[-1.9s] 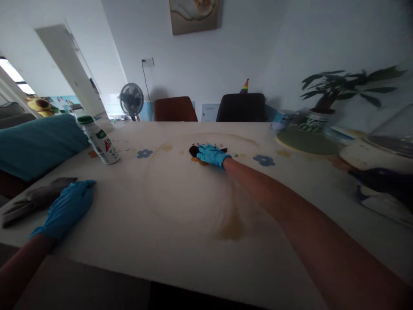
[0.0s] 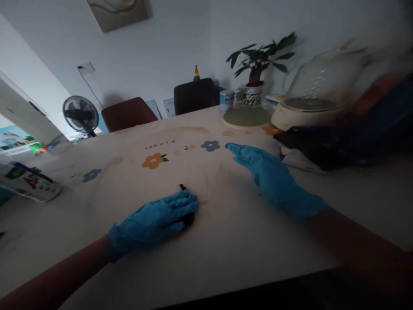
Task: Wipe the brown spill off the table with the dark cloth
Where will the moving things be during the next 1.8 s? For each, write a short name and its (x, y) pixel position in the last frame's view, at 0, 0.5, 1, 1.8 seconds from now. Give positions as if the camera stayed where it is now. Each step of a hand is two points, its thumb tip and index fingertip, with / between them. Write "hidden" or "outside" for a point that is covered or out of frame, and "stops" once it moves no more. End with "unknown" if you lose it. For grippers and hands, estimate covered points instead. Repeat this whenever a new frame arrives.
dark cloth: (186, 219) (218, 169) (207, 133) (225, 163)
left hand: (185, 227)/(199, 205) (218, 171)/(220, 161) (208, 131)/(209, 134) (225, 166)/(229, 157)
right hand: (239, 150)/(225, 145) (248, 148)/(232, 140) (263, 142)/(242, 140) (268, 139)/(249, 132)

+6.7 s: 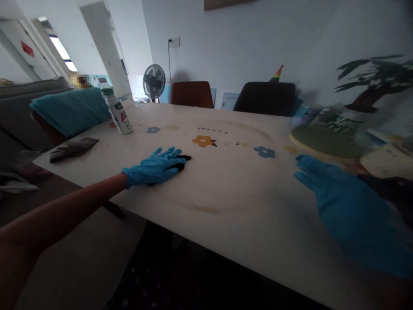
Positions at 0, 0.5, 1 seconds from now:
dark cloth: (181, 162) (168, 149) (255, 181)
left hand: (176, 168)/(184, 162) (168, 154)/(172, 148) (259, 190)/(258, 177)

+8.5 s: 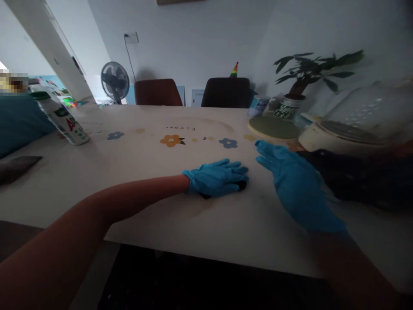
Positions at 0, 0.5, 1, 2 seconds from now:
dark cloth: (239, 184) (218, 180) (256, 203) (233, 159)
left hand: (237, 188)/(246, 179) (246, 165)/(250, 168) (251, 205)/(260, 210) (236, 161)/(238, 157)
right hand: (271, 149)/(261, 144) (277, 147)/(268, 142) (286, 144)/(277, 141) (283, 145)/(276, 141)

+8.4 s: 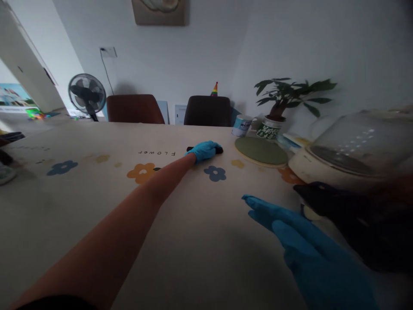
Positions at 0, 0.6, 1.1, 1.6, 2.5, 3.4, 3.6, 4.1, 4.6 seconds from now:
dark cloth: (218, 150) (217, 213) (155, 170) (84, 174) (171, 202) (127, 199) (107, 196) (22, 217) (101, 242)
left hand: (218, 151)/(222, 151) (217, 220)/(227, 215) (190, 170)/(193, 169) (129, 159)/(121, 158) (210, 213)/(212, 207) outside/(14, 162) outside/(23, 162) outside/(19, 164) unknown
right hand: (268, 223)/(252, 204) (265, 212)/(242, 200) (264, 214)/(244, 205) (259, 209)/(242, 200) (259, 211)/(246, 199) (117, 215)/(128, 188) (98, 210)/(109, 186) (8, 235)/(29, 210) (100, 252)/(102, 228)

